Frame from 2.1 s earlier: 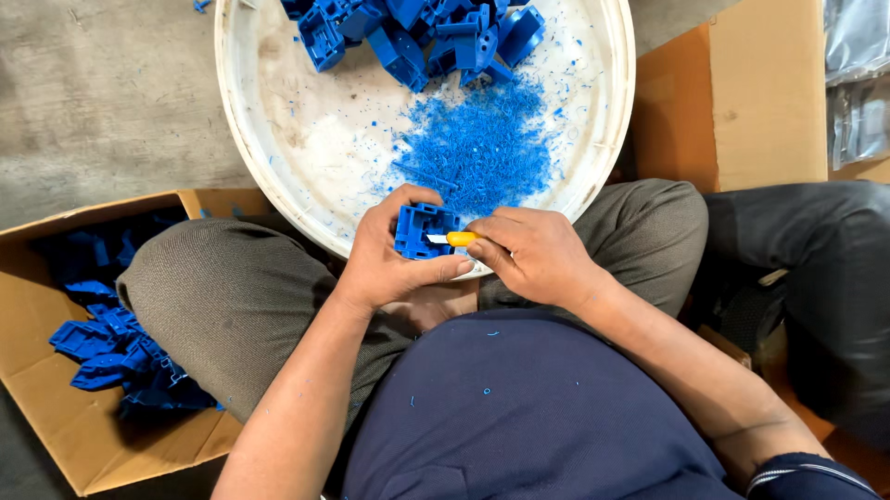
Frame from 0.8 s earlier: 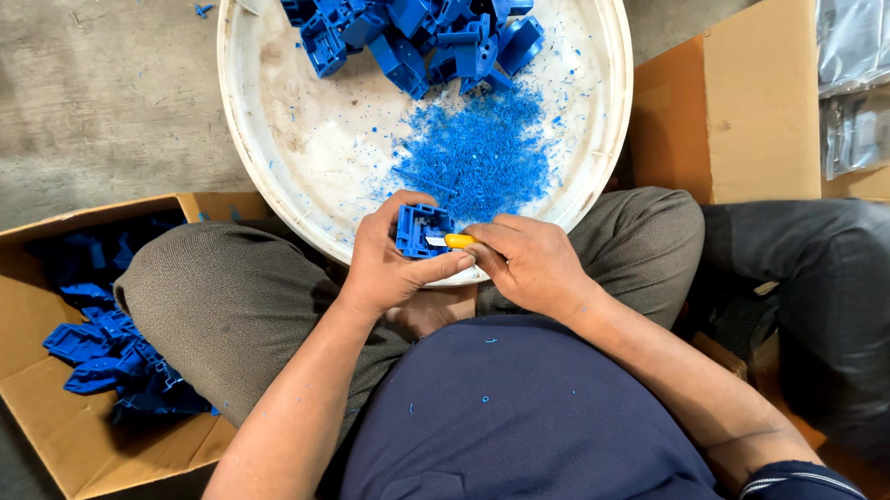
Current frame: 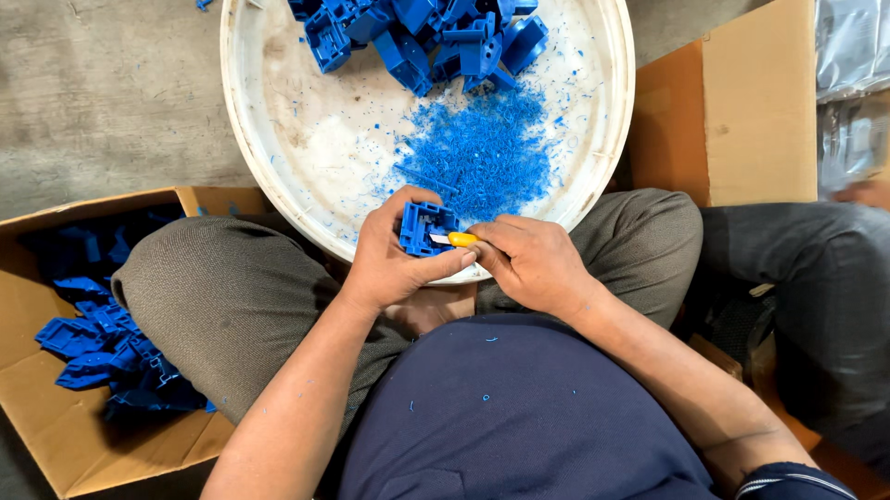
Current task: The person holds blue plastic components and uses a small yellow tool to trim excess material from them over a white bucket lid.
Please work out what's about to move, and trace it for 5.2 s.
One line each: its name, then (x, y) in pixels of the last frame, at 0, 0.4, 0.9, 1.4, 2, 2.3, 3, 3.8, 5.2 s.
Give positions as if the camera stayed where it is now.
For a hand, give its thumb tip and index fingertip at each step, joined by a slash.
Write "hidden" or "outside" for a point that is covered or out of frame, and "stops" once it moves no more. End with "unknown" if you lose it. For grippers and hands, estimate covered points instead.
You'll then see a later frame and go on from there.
yellow utility knife: (460, 239) (461, 239) (461, 233) (467, 230) (464, 234) (461, 238) (453, 220) (453, 231) (461, 233)
left hand: (468, 258)/(443, 217) (466, 260)/(441, 217) (470, 248)/(440, 207) (453, 243)/(438, 201) (450, 249)/(443, 210) (452, 253)/(444, 216) (471, 237)/(434, 204) (478, 250)/(440, 211) (472, 258)/(442, 212)
right hand: (473, 248)/(471, 233) (474, 247)/(470, 234) (474, 243)/(468, 224) (480, 234)/(477, 228) (474, 236)/(485, 242) (468, 241)/(481, 246) (476, 235)/(459, 208) (470, 240)/(467, 242) (475, 243)/(465, 221)

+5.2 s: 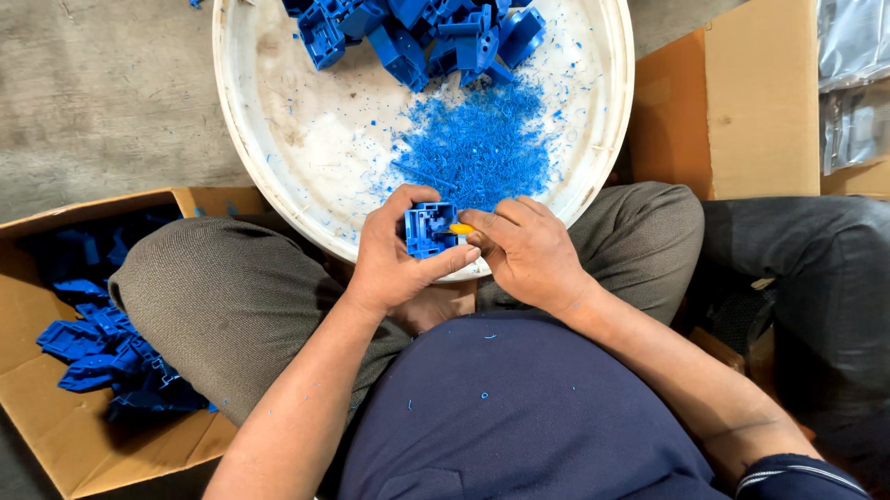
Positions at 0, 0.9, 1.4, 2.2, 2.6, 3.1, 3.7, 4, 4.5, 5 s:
yellow utility knife: (460, 229) (456, 243) (460, 247) (456, 251) (461, 237) (462, 250) (458, 250) (456, 240) (462, 244) (460, 247)
left hand: (472, 254)/(441, 208) (457, 261)/(447, 215) (456, 270)/(449, 220) (458, 273)/(454, 223) (462, 262)/(447, 213) (456, 278)/(454, 227) (460, 280)/(455, 226) (466, 262)/(448, 215) (464, 270)/(451, 219) (463, 271)/(455, 220)
right hand: (474, 239)/(464, 217) (467, 248)/(463, 236) (468, 258)/(467, 237) (470, 259)/(467, 242) (467, 247)/(467, 228) (471, 263)/(475, 244) (472, 260)/(471, 239) (475, 248)/(469, 231) (475, 248)/(471, 243) (471, 253)/(472, 248)

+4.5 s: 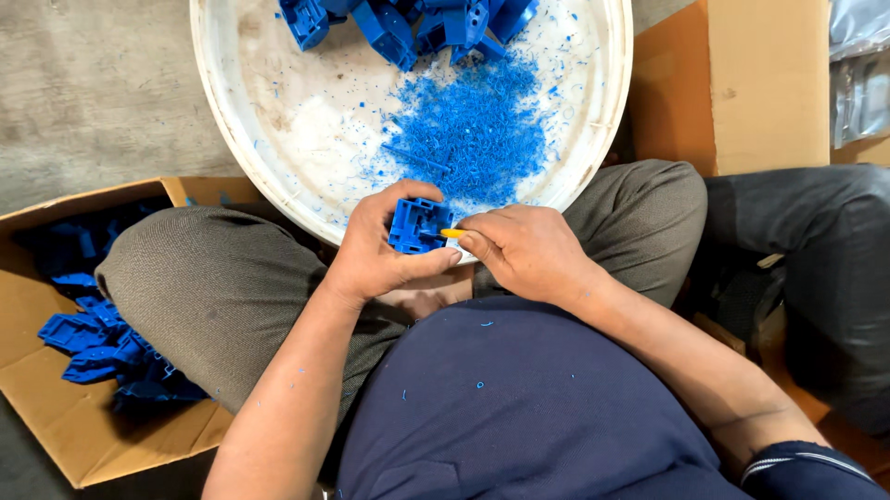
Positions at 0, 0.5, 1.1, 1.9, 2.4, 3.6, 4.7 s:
yellow utility knife: (452, 233) (450, 236) (455, 237) (457, 240) (519, 196) (506, 157) (459, 185)
blue plastic housing: (419, 226) (424, 229) (422, 227) (426, 230) (392, 233) (467, 188) (401, 185)
left hand: (454, 260)/(440, 208) (453, 261)/(444, 208) (454, 265)/(442, 208) (459, 271)/(446, 212) (414, 254)/(389, 209) (480, 223)/(458, 160) (408, 178)/(391, 153)
right hand: (465, 237)/(462, 232) (461, 242)/(463, 237) (465, 243)/(466, 233) (468, 246)/(471, 241) (530, 200)/(509, 205) (481, 180)/(483, 161) (458, 190)/(454, 182)

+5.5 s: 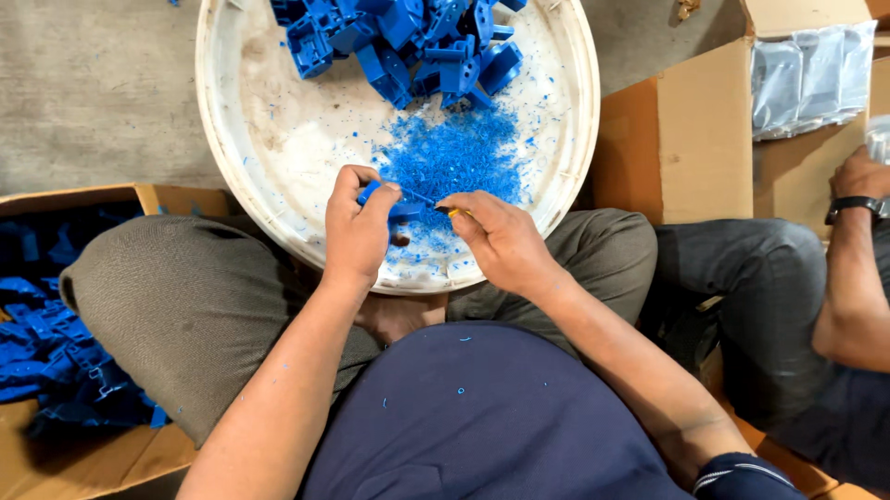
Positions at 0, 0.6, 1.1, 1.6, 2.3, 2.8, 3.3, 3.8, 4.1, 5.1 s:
yellow utility knife: (455, 212) (453, 230) (457, 236) (457, 238) (462, 223) (456, 216) (458, 223) (450, 242) (504, 213) (504, 208)
blue plastic housing: (391, 206) (413, 243) (414, 248) (418, 249) (419, 244) (415, 231) (417, 232) (395, 226) (29, 323) (135, 425)
left hand: (393, 185)/(382, 184) (412, 192)/(417, 195) (417, 196)/(421, 203) (421, 198)/(424, 204) (413, 190)/(418, 199) (404, 187)/(399, 188) (408, 185)/(401, 187) (388, 179)/(378, 179) outside (332, 99)/(314, 88)
right hand: (453, 219)/(444, 202) (421, 251)/(447, 234) (424, 252)/(458, 244) (425, 250)/(458, 246) (436, 238)/(445, 229) (422, 255)/(455, 219) (422, 254)/(452, 224) (425, 261)/(458, 251) (484, 216)/(484, 200) (502, 220)/(490, 196)

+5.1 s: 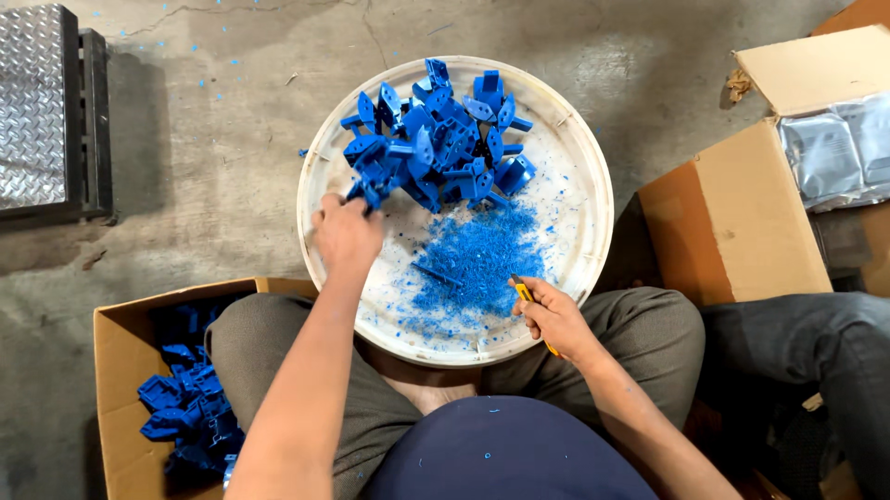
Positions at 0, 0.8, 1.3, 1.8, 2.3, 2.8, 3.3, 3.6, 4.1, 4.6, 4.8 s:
yellow utility knife: (526, 294) (453, 279) (430, 278) (472, 261) (423, 296) (424, 302) (426, 304) (427, 305) (433, 320) (425, 307) (426, 307)
blue plastic housing: (364, 193) (412, 284) (416, 285) (399, 280) (399, 301) (412, 304) stops
left hand: (378, 218)/(366, 212) (425, 307)/(412, 265) (443, 297)/(420, 262) (400, 248)/(397, 250) (415, 255)/(418, 257) (426, 260)/(420, 256) (427, 260)/(421, 258) stops
right hand: (522, 305)/(513, 285) (434, 285)/(439, 264) (427, 277)/(427, 272) (461, 267)/(456, 253) (401, 322)/(412, 292) (392, 339)/(422, 304) (395, 341)/(428, 304) (395, 337)/(430, 307) (398, 336)/(437, 322) (390, 342)/(428, 307) (391, 340)/(430, 311)

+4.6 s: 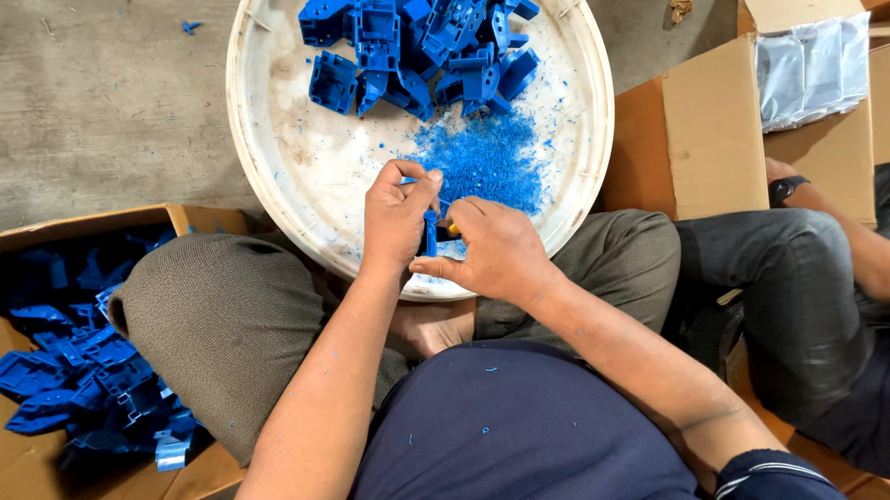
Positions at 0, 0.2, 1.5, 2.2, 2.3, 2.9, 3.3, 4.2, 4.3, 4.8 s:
yellow utility knife: (453, 229) (453, 230) (451, 243) (450, 248) (458, 234) (475, 205) (470, 213) (457, 222) (463, 219) (476, 202)
blue plastic housing: (431, 231) (431, 231) (429, 227) (432, 226) (433, 224) (431, 221) (430, 220) (426, 212) (431, 210) (434, 211)
left hand: (438, 175)/(427, 179) (437, 175)/(426, 178) (430, 171)/(420, 181) (426, 169)/(417, 178) (422, 164)/(412, 175) (412, 161)/(401, 173) (415, 160)/(395, 168) (406, 154)/(412, 183) (415, 157)/(419, 186) (422, 166)/(424, 201)
right hand: (414, 273)/(454, 230) (414, 271)/(455, 234) (411, 261)/(457, 248) (413, 262)/(456, 250) (418, 258)/(450, 236) (455, 214)/(460, 207) (439, 222)/(445, 210) (429, 237)/(438, 217) (437, 233)/(445, 213) (440, 228)/(457, 195)

